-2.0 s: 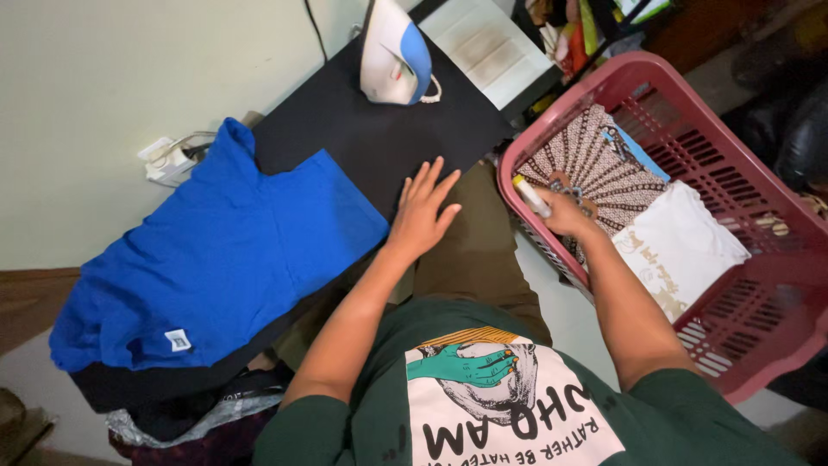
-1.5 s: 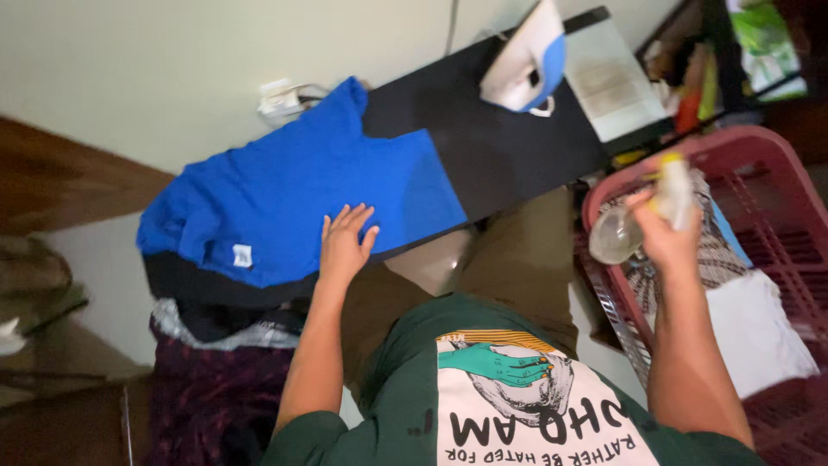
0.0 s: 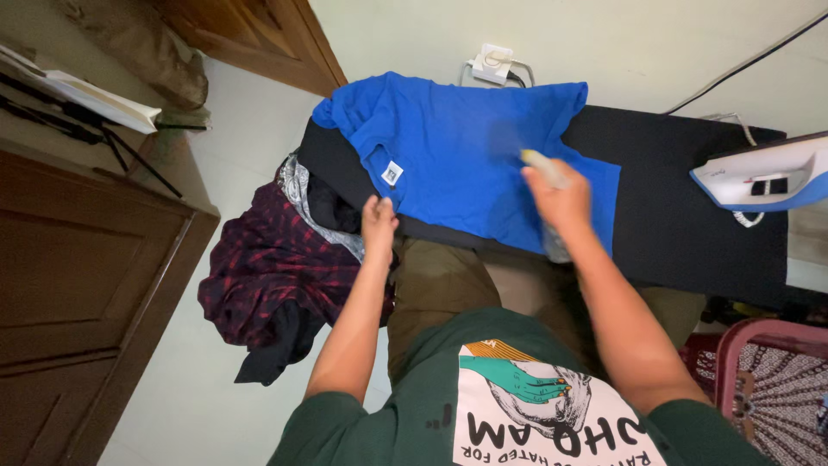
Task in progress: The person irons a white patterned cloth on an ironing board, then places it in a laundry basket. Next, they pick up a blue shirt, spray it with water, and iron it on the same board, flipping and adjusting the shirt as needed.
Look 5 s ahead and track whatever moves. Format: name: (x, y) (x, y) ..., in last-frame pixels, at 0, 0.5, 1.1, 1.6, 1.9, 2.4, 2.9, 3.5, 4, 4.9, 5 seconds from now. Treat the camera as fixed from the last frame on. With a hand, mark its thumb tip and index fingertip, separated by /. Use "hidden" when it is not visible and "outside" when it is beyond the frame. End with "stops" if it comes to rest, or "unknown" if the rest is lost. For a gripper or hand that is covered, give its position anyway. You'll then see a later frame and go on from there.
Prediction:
blue T-shirt: (459, 158) (462, 145) (505, 158) (495, 169) (513, 164) (524, 163) (532, 167) (512, 212) (507, 217) (519, 176) (537, 154)
clear spray bottle with yellow nozzle: (552, 201) (578, 191) (652, 217) (508, 141) (621, 175) (639, 234) (576, 226) (649, 287) (590, 202) (642, 249) (630, 245)
left hand: (386, 202)/(377, 197) (365, 109)/(370, 120) (459, 237)/(462, 237) (447, 226)/(450, 225) (446, 216)/(449, 215) (446, 200)/(452, 205) (462, 215)/(467, 204) (407, 260)/(418, 246) (414, 248)/(422, 244) (566, 130)/(548, 137) (576, 189)/(578, 180)
right hand: (524, 168)/(534, 159) (543, 168)/(556, 154) (613, 177)/(617, 166) (483, 140)/(502, 135) (599, 129)/(614, 123) (636, 190)/(639, 182) (567, 230)/(571, 210) (618, 267)/(608, 242) (562, 168)/(576, 165) (630, 236)/(655, 175) (605, 236)/(638, 166)

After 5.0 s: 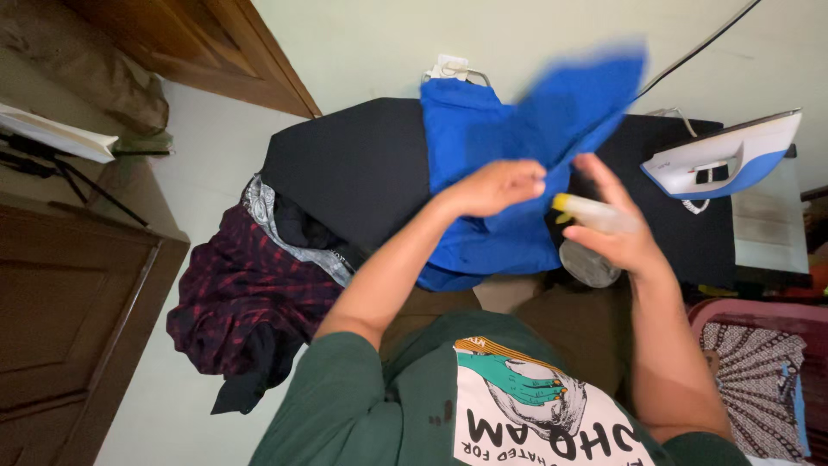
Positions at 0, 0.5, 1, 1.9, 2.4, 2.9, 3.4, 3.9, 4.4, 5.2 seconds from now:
blue T-shirt: (498, 162) (500, 199) (461, 190) (470, 192) (472, 187) (476, 199) (489, 180) (511, 176) (514, 176) (504, 169)
clear spray bottle with yellow nozzle: (593, 239) (560, 241) (605, 193) (579, 270) (488, 204) (605, 211) (661, 284) (812, 348) (717, 352) (701, 351)
left hand: (537, 191)/(539, 183) (430, 266)/(423, 236) (405, 136)/(395, 130) (358, 241)/(353, 223) (399, 253)/(403, 245) (388, 238)/(396, 229) (428, 195)/(428, 188) (491, 186)/(495, 180) (490, 178)/(492, 168) (397, 135)/(416, 129)
right hand: (569, 234)/(590, 164) (555, 260)/(540, 239) (570, 173)/(570, 155) (546, 253)/(540, 237) (466, 209)/(479, 202) (576, 201)/(594, 198) (640, 243)/(652, 247) (819, 340)/outside (702, 344)/(721, 341) (577, 252)/(578, 237)

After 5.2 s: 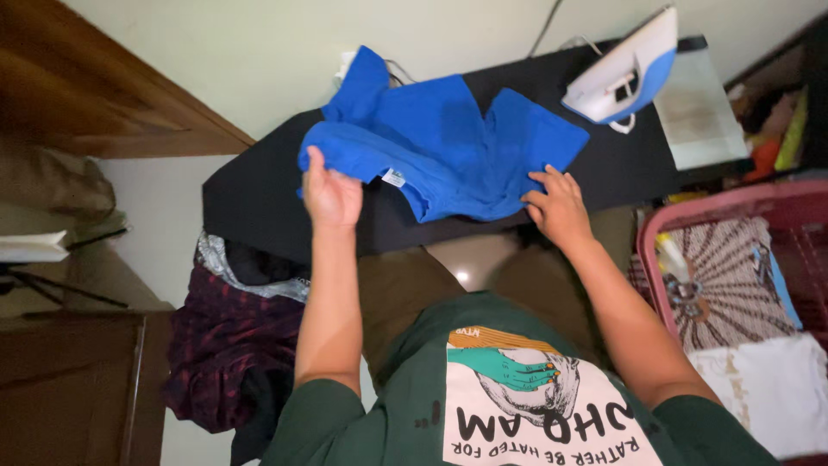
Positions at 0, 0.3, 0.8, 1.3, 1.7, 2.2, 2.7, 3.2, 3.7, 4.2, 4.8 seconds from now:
blue T-shirt: (433, 149) (379, 158) (267, 168) (360, 167) (359, 165) (365, 166) (367, 162) (370, 168) (369, 161) (365, 156) (354, 163)
white and blue iron: (625, 75) (625, 75) (625, 75) (625, 75) (625, 75) (625, 75) (625, 75) (625, 75) (608, 48) (483, 190) (496, 189)
left hand: (310, 150)/(329, 138) (219, 228)/(234, 198) (134, 109)/(178, 119) (406, 143)/(397, 118) (420, 228)/(434, 193) (407, 206)/(423, 175) (429, 213)/(450, 187) (459, 252)/(476, 227) (419, 218)/(431, 216) (444, 206)/(443, 208) (440, 216)/(438, 220)
right hand: (529, 209)/(525, 194) (477, 197)/(477, 191) (464, 182)/(459, 184) (505, 181)/(511, 171) (516, 177)/(517, 178) (530, 164)/(530, 154) (538, 185)/(548, 176) (553, 168)/(574, 155) (617, 73)/(643, 47) (469, 184)/(447, 158) (490, 189)/(493, 169)

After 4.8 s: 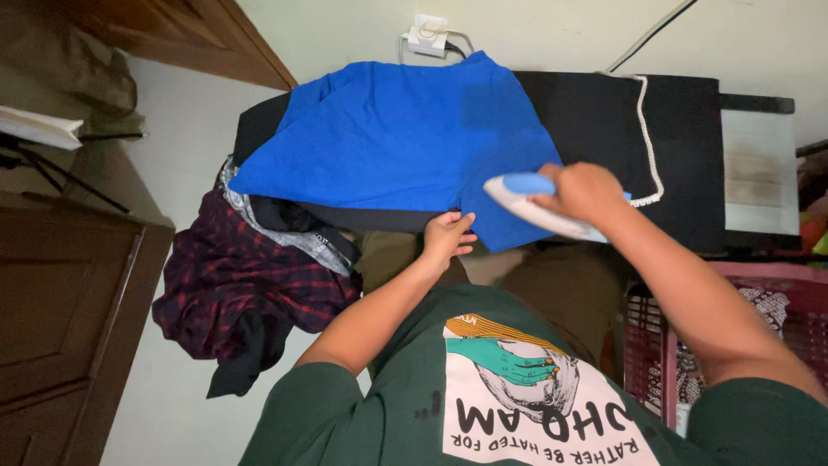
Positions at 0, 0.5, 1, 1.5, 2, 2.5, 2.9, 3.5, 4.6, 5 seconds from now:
white and blue iron: (550, 207) (568, 157) (520, 193) (496, 221) (550, 223) (569, 193) (510, 218) (525, 175) (471, 204) (550, 168)
left hand: (473, 216)/(469, 219) (459, 202)/(465, 208) (434, 193)/(415, 207) (435, 191)/(415, 205) (430, 188)/(421, 200) (432, 190)/(420, 203) (437, 199)/(420, 205) (434, 199)/(422, 208) stops
right hand: (537, 202)/(545, 183) (557, 163)/(569, 140) (510, 206)/(514, 179) (482, 234)/(482, 212) (534, 238)/(539, 218) (549, 192)/(566, 172) (506, 207)/(511, 194) (509, 155)/(532, 137) (456, 191)/(446, 160) (538, 147)/(531, 116)

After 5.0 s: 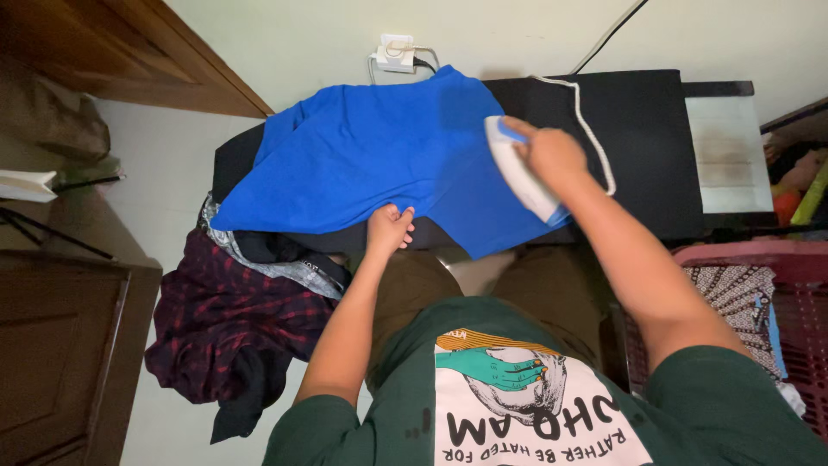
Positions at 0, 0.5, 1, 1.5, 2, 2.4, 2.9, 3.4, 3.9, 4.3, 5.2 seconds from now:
blue T-shirt: (388, 155) (385, 156) (387, 158) (385, 159) (383, 156) (386, 155) (381, 156) (385, 186) (367, 179) (365, 175) (384, 193)
white and blue iron: (527, 168) (478, 230) (524, 213) (509, 142) (497, 229) (597, 145) (602, 151) (602, 151) (589, 153) (473, 225) (469, 172)
left hand: (413, 209)/(405, 224) (413, 209)/(406, 224) (413, 209)/(407, 224) (413, 212)/(407, 226) (411, 215)/(402, 229) (419, 209)/(416, 212) (439, 208)/(430, 223) (408, 262)/(412, 269) (475, 108)/(464, 112) (475, 116)/(480, 107) (393, 187)/(370, 157)
right hand: (513, 149)/(503, 120) (469, 223)/(450, 198) (509, 202)/(495, 177) (498, 122)/(487, 97) (487, 224)/(466, 201) (591, 124)/(591, 87) (509, 182)/(525, 171) (534, 247)/(546, 242) (590, 143)/(601, 96) (480, 225)/(442, 203) (480, 163)/(445, 144)

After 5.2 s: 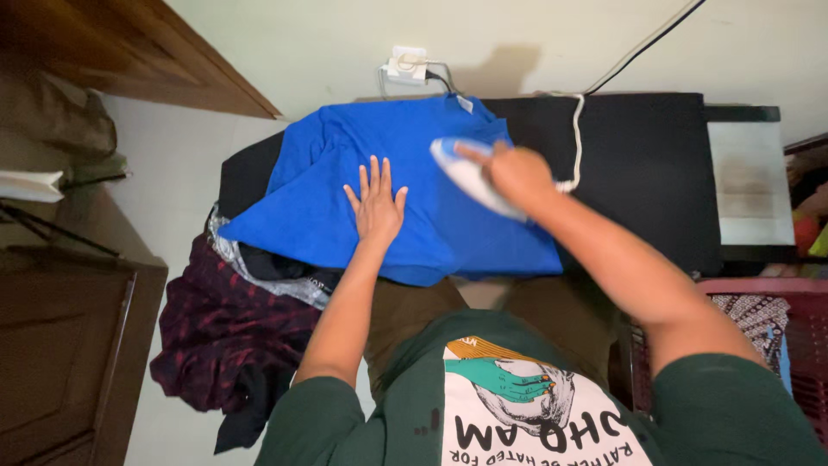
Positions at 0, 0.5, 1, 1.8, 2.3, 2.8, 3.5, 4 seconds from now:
white and blue iron: (481, 177) (494, 237) (474, 131) (475, 161) (485, 249) (521, 150) (554, 179) (622, 153)
left hand: (405, 190)/(384, 160) (399, 186)/(385, 159) (401, 191)/(394, 162) (397, 192)/(388, 161) (390, 194)/(380, 155) (390, 194)/(381, 155) (385, 194)/(378, 154) (455, 216)/(461, 219)
right hand: (493, 169)/(459, 149) (502, 230)/(504, 220) (475, 118)/(482, 107) (484, 149)/(488, 139) (494, 243)/(498, 231) (523, 135)/(533, 125) (572, 159)/(576, 155) (532, 172)/(547, 169)

